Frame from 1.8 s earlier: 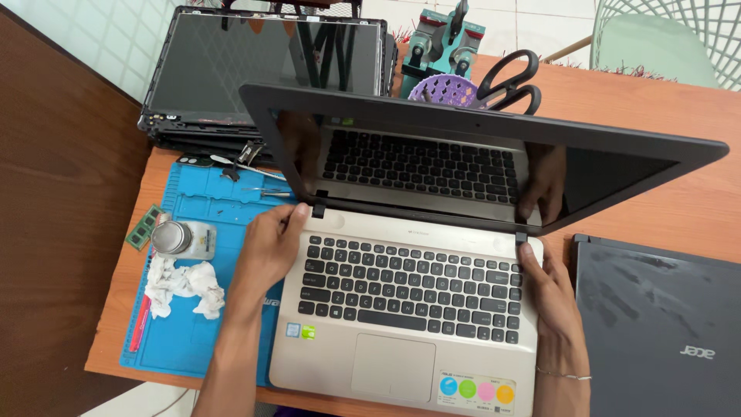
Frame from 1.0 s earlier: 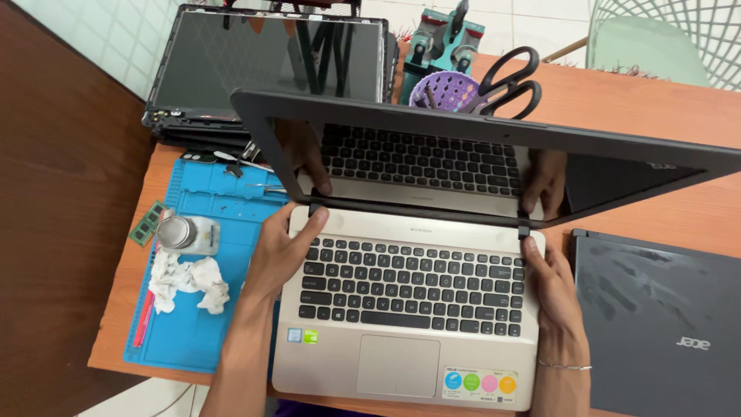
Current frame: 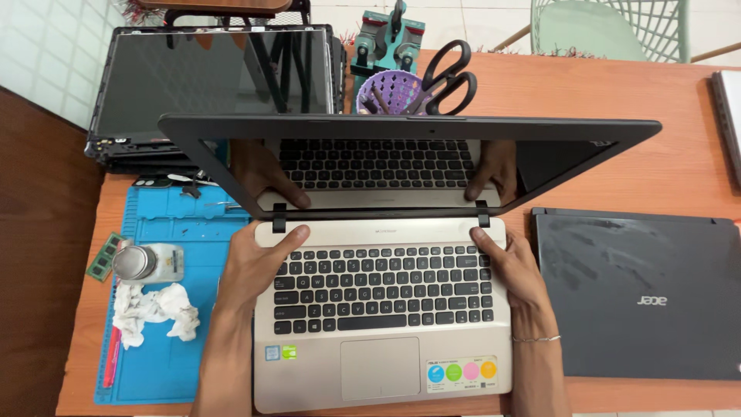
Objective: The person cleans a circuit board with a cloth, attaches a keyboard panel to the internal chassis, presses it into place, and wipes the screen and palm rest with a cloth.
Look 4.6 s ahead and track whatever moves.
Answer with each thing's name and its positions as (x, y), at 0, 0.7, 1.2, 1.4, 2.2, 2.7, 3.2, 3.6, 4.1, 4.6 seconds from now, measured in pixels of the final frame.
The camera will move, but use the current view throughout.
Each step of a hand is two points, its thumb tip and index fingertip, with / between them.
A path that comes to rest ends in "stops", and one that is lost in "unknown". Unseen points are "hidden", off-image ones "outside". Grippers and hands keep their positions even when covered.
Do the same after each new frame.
left hand: (305, 230)/(299, 223) (261, 225)/(289, 236) (255, 246)/(280, 254) (255, 246)/(277, 261) (254, 278)/(271, 293) (259, 284)/(262, 296) (307, 308)/(267, 270) (321, 319)/(293, 274) (365, 349)/(340, 295) (387, 306)/(383, 257)
right hand: (475, 232)/(468, 232) (501, 222)/(477, 228) (501, 222)/(479, 234) (502, 224)/(479, 233) (505, 223)/(484, 229) (490, 224)/(497, 217) (463, 260)/(509, 220) (436, 315)/(470, 266) (406, 340)/(443, 282) (395, 315)/(404, 263)

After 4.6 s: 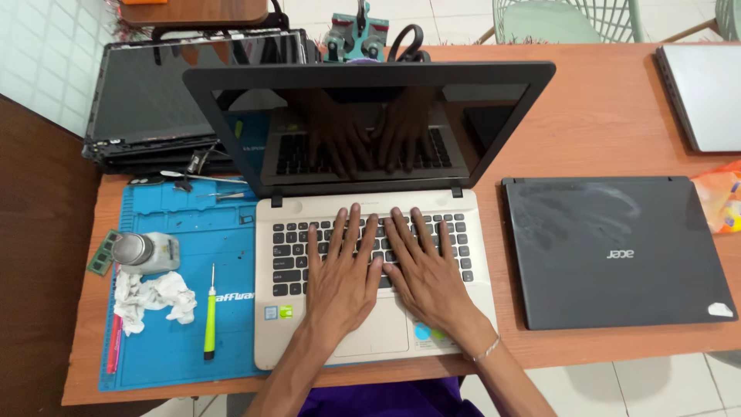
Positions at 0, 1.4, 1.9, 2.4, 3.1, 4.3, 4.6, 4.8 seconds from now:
small crumpled white tissue: (181, 299) (181, 299) (178, 291) (195, 284) (259, 269) (273, 243) (270, 274) (270, 265)
left hand: (379, 261)/(371, 218) (253, 272)/(248, 272) (192, 308)/(177, 283) (199, 289)/(191, 271) (262, 303)/(265, 275) (262, 259)/(268, 234) (261, 307)/(269, 276) (262, 294)/(268, 267)
right hand: (387, 266)/(391, 219) (390, 247)/(392, 242) (362, 261)/(359, 239) (362, 263)/(360, 236) stops

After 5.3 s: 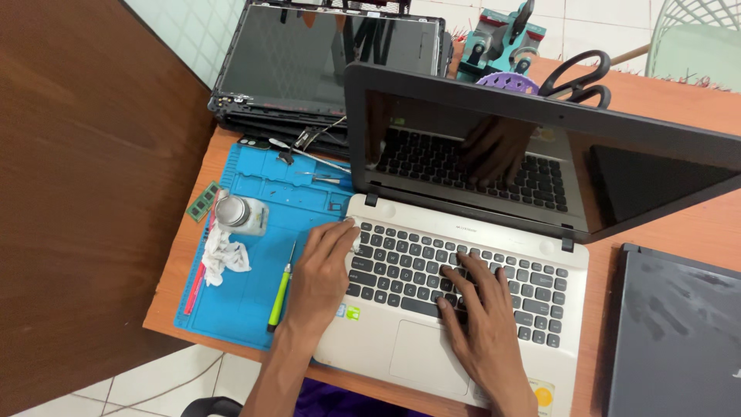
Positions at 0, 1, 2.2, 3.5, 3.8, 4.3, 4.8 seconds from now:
small crumpled white tissue: (354, 236) (365, 199) (411, 209) (424, 214) (368, 204) (366, 205) (407, 218)
left hand: (339, 247)/(355, 225) (346, 233)/(368, 206) (391, 246)/(409, 215) (416, 250)/(428, 220) (367, 241)/(375, 207) (360, 246)/(374, 212) (393, 254)/(413, 224)
right hand: (441, 301)/(448, 269) (440, 304)/(446, 272) (485, 317)/(499, 270) (502, 316)/(518, 273) stops

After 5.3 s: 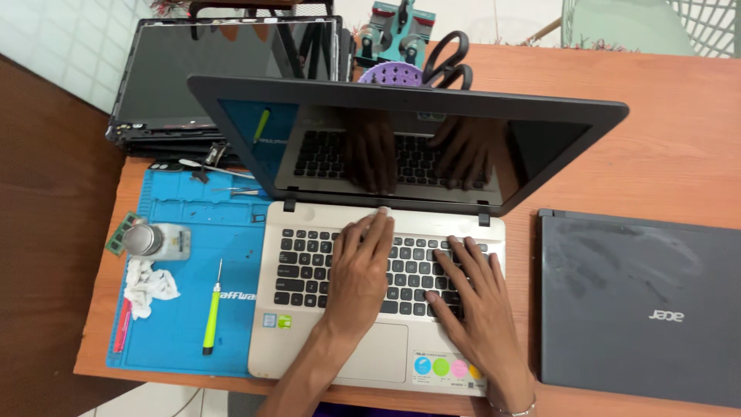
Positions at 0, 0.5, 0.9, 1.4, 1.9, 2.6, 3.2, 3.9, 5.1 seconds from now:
small crumpled white tissue: (383, 211) (331, 217) (437, 212) (439, 207) (462, 221) (481, 225) (479, 232) (502, 209) (500, 225)
left hand: (370, 256)/(385, 221) (324, 255)/(338, 220) (413, 252)/(435, 220) (413, 245)/(441, 215) (426, 250)/(463, 231) (440, 250)/(480, 234) (440, 246)/(481, 233) (470, 239)/(503, 214) (460, 249)/(499, 231)
right hand: (428, 296)/(439, 251) (432, 298)/(443, 254) (445, 303)/(459, 259) (451, 306)/(469, 264) (470, 299)/(509, 255) (479, 300)/(509, 256) (481, 300)/(510, 255) (478, 298)/(509, 254) (493, 318)/(525, 251)

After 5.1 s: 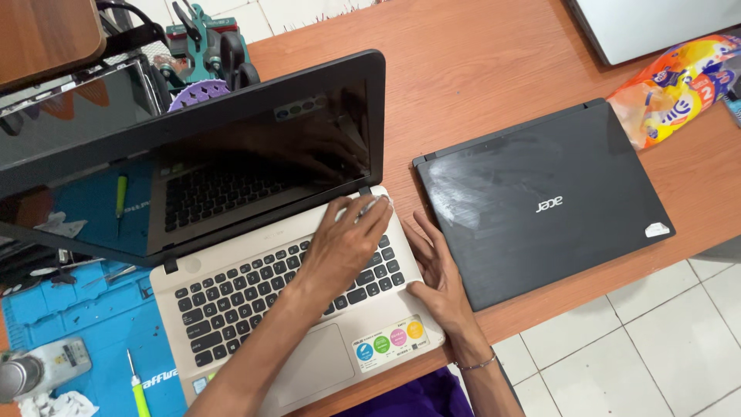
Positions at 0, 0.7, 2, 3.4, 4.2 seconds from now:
small crumpled white tissue: (384, 200) (387, 216) (420, 286) (423, 358) (315, 379)
left hand: (360, 236)/(385, 206) (367, 247)/(392, 227) (402, 326)/(421, 298) (402, 390)/(416, 369) outside/(319, 390)
right hand: (408, 288)/(416, 214) (455, 245)/(417, 214) (471, 241)/(415, 214) (464, 243)/(410, 218) (397, 270)/(404, 224)

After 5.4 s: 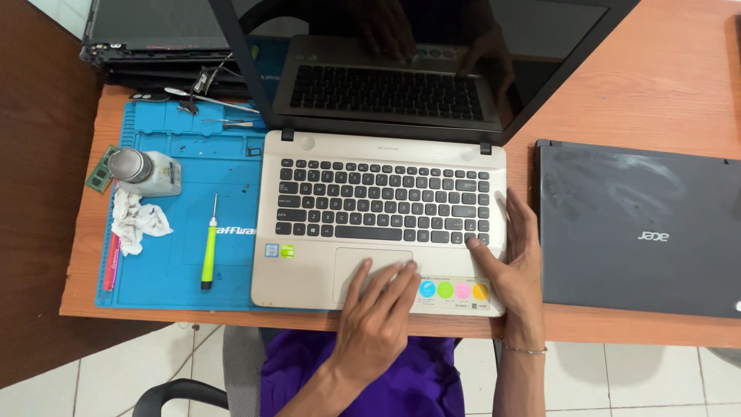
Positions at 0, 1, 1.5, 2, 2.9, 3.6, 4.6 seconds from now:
small crumpled white tissue: (411, 266) (334, 248) (333, 246) (266, 284) (294, 251) (246, 134) (253, 129)
left hand: (399, 303)/(414, 274) (333, 285)/(340, 257) (333, 287)/(339, 259) (269, 316)/(273, 291) (291, 286)/(298, 258) (256, 116)/(257, 115) (264, 116)/(257, 113)
right hand: (468, 242)/(508, 192) (469, 241)/(508, 191) (469, 241)/(507, 191) (468, 239)/(505, 188) (469, 243)/(506, 195) (558, 123)/(523, 140) (548, 118)/(504, 134)

